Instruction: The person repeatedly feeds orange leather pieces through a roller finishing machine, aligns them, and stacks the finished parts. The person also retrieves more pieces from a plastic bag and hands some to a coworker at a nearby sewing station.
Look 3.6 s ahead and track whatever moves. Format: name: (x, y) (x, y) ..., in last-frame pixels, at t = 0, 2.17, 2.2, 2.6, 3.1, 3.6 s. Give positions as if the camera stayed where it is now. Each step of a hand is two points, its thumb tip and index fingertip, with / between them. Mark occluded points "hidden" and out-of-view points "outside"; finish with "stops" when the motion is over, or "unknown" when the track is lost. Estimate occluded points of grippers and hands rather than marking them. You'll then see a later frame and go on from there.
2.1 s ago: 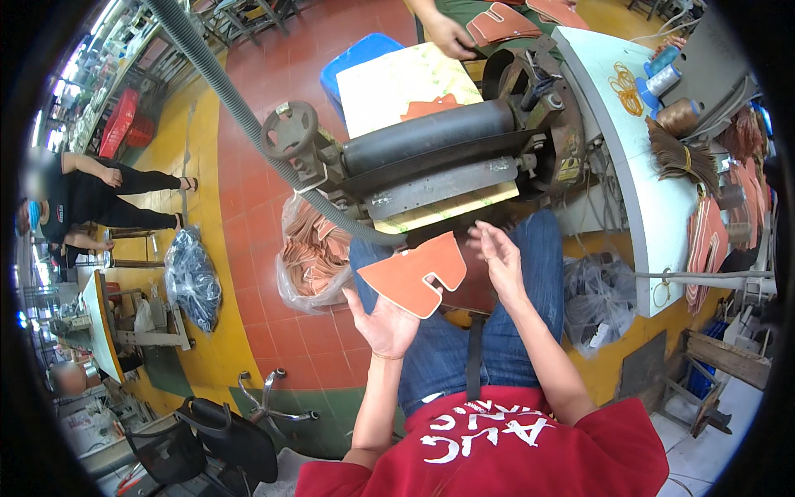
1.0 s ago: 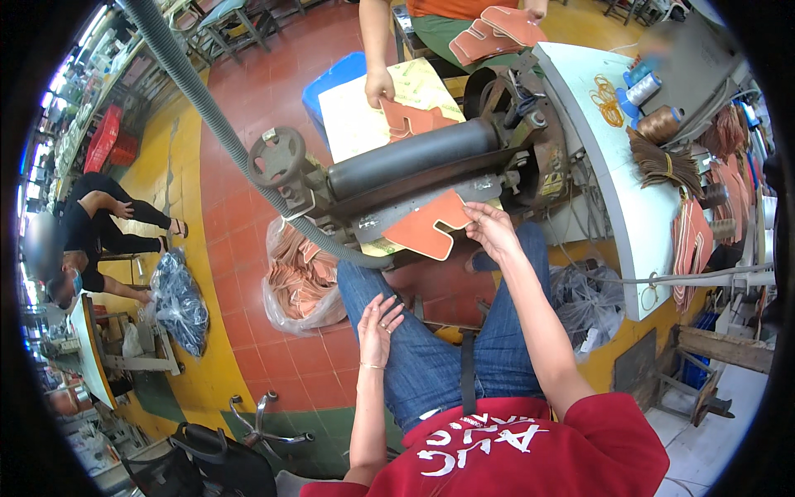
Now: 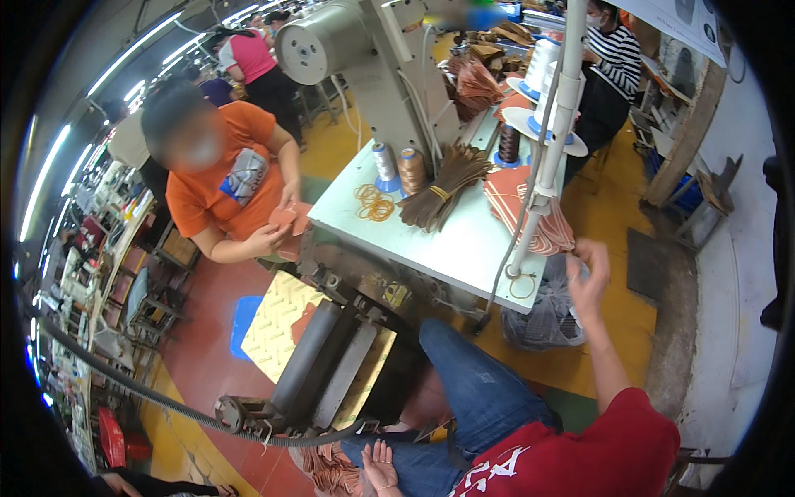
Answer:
stack of orange leather pieces: (527, 209) (433, 388) (437, 387) (461, 387) (463, 368) (496, 347)
yellow rubber band: hidden (412, 418) (416, 418) (451, 429) (465, 434) (476, 437)
left hand: (358, 453)/(365, 443) (412, 442)/(387, 424) (414, 441)/(387, 424) (426, 442)/(419, 432) (487, 461)/(478, 465) (488, 453)/(487, 450)
right hand: (567, 256)/(578, 246) (451, 384)/(433, 367) (456, 383)/(438, 365) (480, 380)/(458, 373) (493, 347)/(466, 358) (533, 322)/(505, 315)

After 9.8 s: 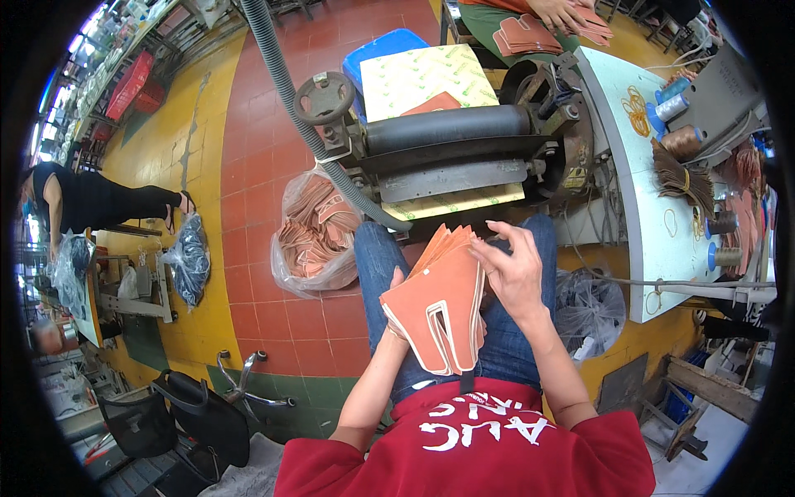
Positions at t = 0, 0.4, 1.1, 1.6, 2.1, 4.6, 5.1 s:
orange leather piece: hidden (434, 303) (499, 201) (456, 174) hidden hidden hidden
right hand: (476, 260)/(480, 242) (482, 270)/(485, 262) (509, 222)/(498, 219) (475, 191)/(479, 185) (453, 268)/(461, 236) unknown

